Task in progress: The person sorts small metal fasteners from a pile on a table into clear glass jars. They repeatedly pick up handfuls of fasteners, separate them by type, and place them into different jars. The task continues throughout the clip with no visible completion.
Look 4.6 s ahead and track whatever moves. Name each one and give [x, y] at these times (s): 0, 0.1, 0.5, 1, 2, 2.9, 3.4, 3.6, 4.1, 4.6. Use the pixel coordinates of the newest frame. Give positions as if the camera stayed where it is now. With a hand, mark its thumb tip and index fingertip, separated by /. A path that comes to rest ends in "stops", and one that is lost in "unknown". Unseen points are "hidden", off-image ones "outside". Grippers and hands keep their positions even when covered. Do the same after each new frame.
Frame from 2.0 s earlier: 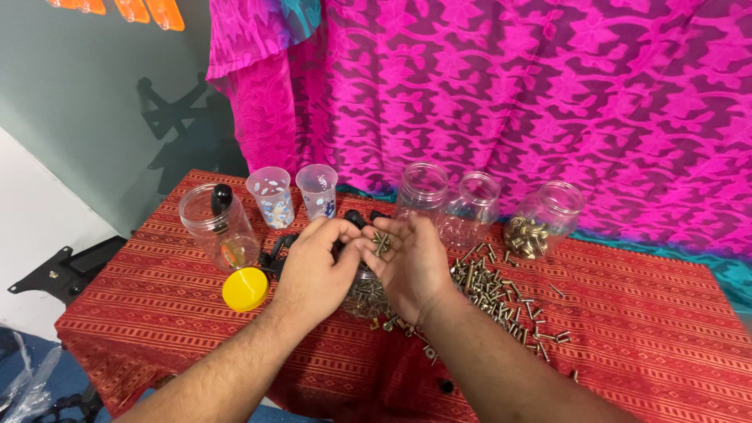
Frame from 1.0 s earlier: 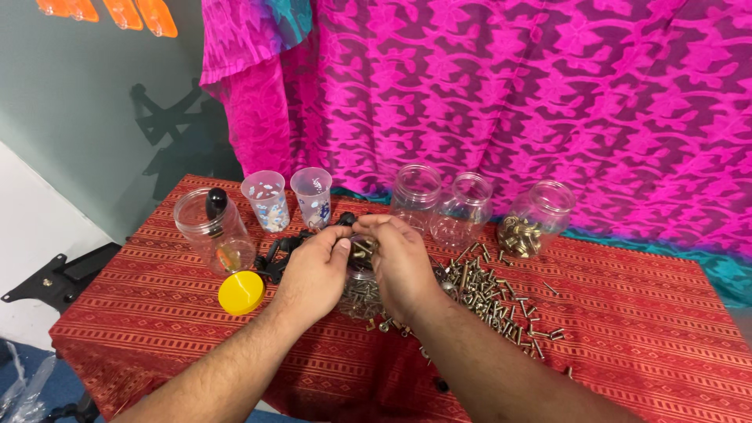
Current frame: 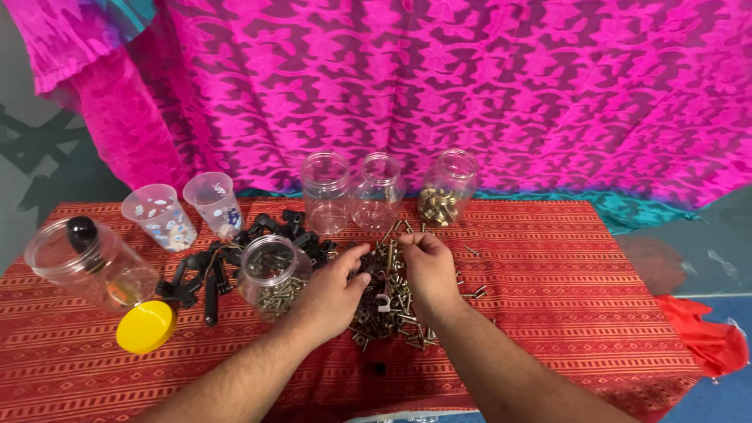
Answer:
handful of metal screws: hidden hidden hidden hidden hidden [335, 248] [287, 257] [295, 239] [295, 237] hidden
left hand: [368, 276]/[366, 245] [369, 280]/[370, 252] [384, 289]/[376, 265] [384, 290]/[371, 270] [384, 269]/[380, 250] [319, 237]/[324, 230] [261, 249]/[262, 248] [260, 264]/[261, 256] [258, 257]/[258, 253] [261, 263]/[259, 246]
right hand: [405, 244]/[400, 241] [417, 251]/[412, 244] [412, 286]/[416, 255] [415, 302]/[412, 258] [396, 258]/[394, 258] [333, 237]/[328, 225] [280, 241]/[273, 234] [269, 244]/[268, 235] [270, 249]/[266, 244] [279, 251]/[275, 240]

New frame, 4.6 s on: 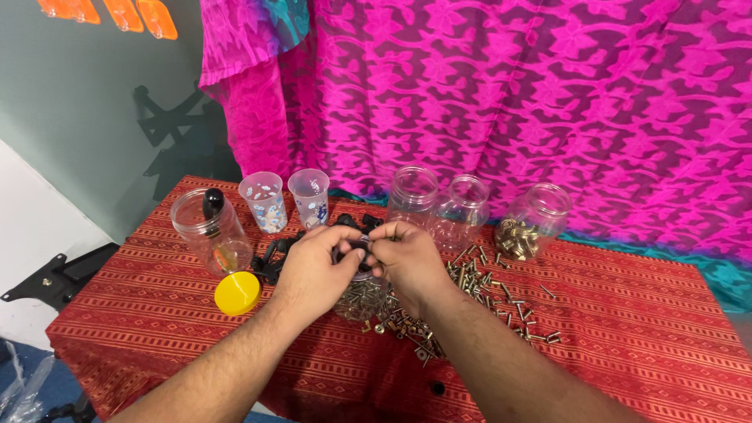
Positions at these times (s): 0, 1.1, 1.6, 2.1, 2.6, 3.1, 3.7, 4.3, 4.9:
handful of metal screws: hidden hidden hidden hidden hidden hidden [547, 219] [480, 223] [412, 228]
small brass fastener: hidden [369, 238] [413, 242] [461, 242] [530, 223] [580, 201] hidden hidden hidden
left hand: [356, 254]/[356, 239] [350, 236]/[363, 232] [406, 247]/[409, 245] [449, 246]/[453, 239] [508, 228]/[508, 220] [551, 219]/[542, 204] [540, 223]/[535, 204] [473, 239]/[464, 230] [397, 226]/[395, 227]
right hand: [372, 247]/[369, 237] [378, 238]/[376, 243] [417, 242]/[420, 249] [465, 244]/[466, 246] [535, 222]/[537, 226] [585, 199]/[580, 206] [566, 204]/[560, 195] [500, 203]/[472, 204] [419, 219]/[410, 201]

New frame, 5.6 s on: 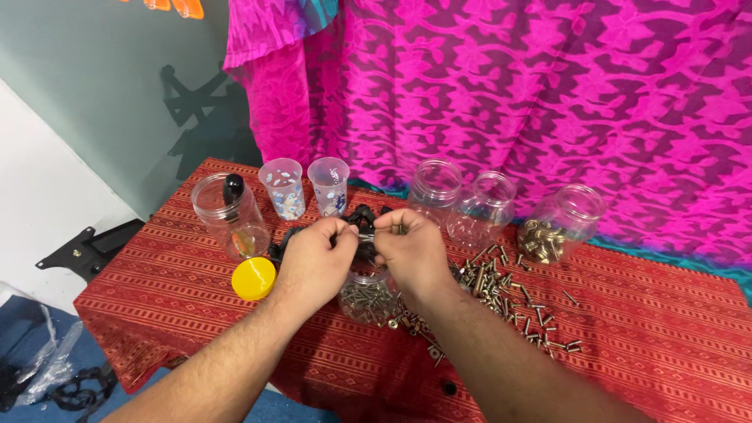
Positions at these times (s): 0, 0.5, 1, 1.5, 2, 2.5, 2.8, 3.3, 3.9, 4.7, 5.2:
handful of metal screws: [396, 229] [398, 232] [399, 227] [377, 233] hidden hidden hidden [394, 235] hidden hidden hidden
left hand: [353, 230]/[351, 242] [361, 259]/[361, 246] [357, 259]/[349, 256] [373, 253]/[359, 244] [356, 244]/[350, 249] [371, 243]/[368, 222] [360, 249]/[358, 236] [360, 248]/[358, 238] [387, 229]/[387, 220] [485, 287]/[487, 275] [489, 323]/[488, 300]
right hand: [374, 237]/[377, 225] [379, 245]/[375, 235] [385, 236]/[382, 218] [395, 208]/[371, 217] [391, 220]/[390, 213] [379, 234]/[378, 233] [388, 242]/[383, 224] [373, 236]/[371, 230] [419, 224]/[412, 221] [512, 291]/[507, 283] [504, 341]/[524, 309]

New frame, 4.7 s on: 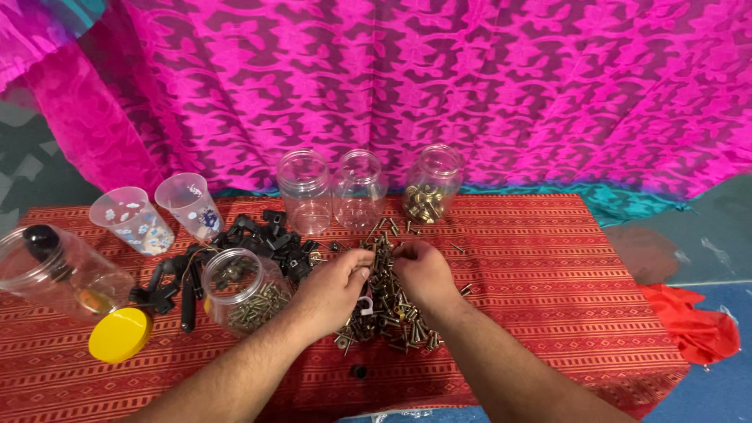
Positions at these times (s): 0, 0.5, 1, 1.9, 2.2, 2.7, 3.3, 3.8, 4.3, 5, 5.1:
handful of metal screws: hidden hidden hidden hidden hidden hidden hidden [412, 285] [390, 274] [319, 273] hidden
left hand: [366, 272]/[369, 258] [383, 303]/[382, 279] [399, 309]/[399, 282] [400, 299]/[397, 284] [402, 295]/[394, 283] [400, 292]/[394, 283] [400, 298]/[395, 287] [392, 295]/[387, 274] [374, 278]/[373, 281] [295, 258]/[296, 258] [274, 262]/[272, 257]
right hand: [398, 265]/[394, 258] [406, 313]/[419, 276] [424, 341]/[428, 287] [419, 317]/[418, 282] [419, 320]/[417, 282] [423, 306]/[415, 291] [421, 300]/[412, 290] [410, 269]/[411, 263] [399, 255]/[390, 263] [310, 250]/[310, 250] [288, 254]/[290, 250]

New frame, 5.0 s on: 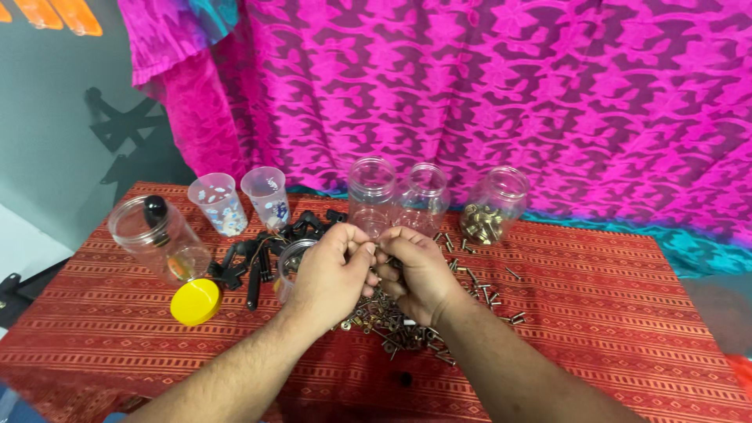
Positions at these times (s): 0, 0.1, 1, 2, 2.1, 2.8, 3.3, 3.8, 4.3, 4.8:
handful of metal screws: [391, 262] hidden hidden [324, 245] [326, 248] [337, 241] [332, 250] [335, 240] stops
left hand: [374, 245]/[373, 245] [355, 245]/[353, 241] [298, 246]/[299, 252] [316, 264]/[309, 257] [311, 256]/[308, 253] [298, 257]/[295, 253] [307, 258]/[306, 242] [291, 249]/[289, 243] [305, 244]/[307, 229] [306, 244]/[303, 240]
right hand: [385, 240]/[385, 241] [367, 240]/[369, 237] [315, 237]/[319, 250] [349, 200]/[307, 217] [349, 204]/[308, 220] [335, 220]/[333, 215] [323, 232]/[325, 223] [356, 209]/[328, 214] [354, 210]/[325, 215] [358, 203]/[321, 213]

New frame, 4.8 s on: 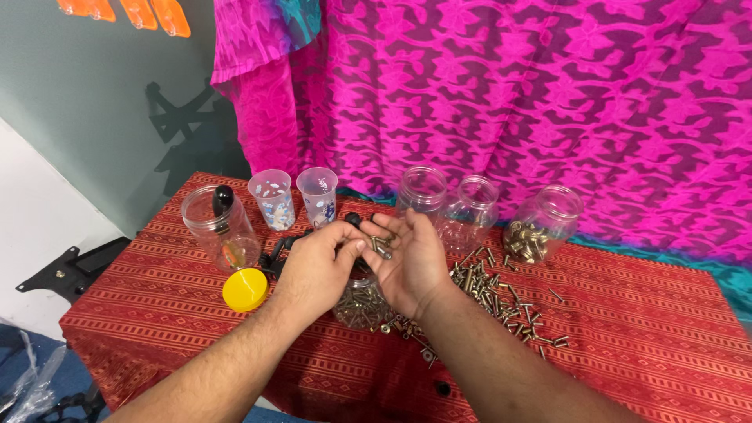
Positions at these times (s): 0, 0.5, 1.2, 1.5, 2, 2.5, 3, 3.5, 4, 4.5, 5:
handful of metal screws: [382, 247] [384, 246] [387, 245] [388, 244] [376, 245] [373, 259] [371, 273] [381, 256] [374, 256] [357, 243] hidden
left hand: [358, 247]/[355, 243] [356, 241]/[354, 234] [351, 241]/[351, 236] [355, 264]/[353, 253] [367, 257]/[361, 255] [347, 247]/[347, 234] [342, 247]/[338, 251] [354, 260]/[350, 251] [354, 263]/[354, 253] [352, 252]/[348, 247] [351, 265]/[341, 252]
right hand: [412, 211]/[373, 218] [373, 235]/[372, 237] [364, 233]/[362, 238] [408, 212]/[383, 218] [399, 209]/[368, 219] [359, 243]/[360, 247] [369, 253]/[360, 250] [415, 227]/[379, 231] [404, 221]/[361, 226] [379, 248]/[366, 237] [377, 250]/[374, 234]

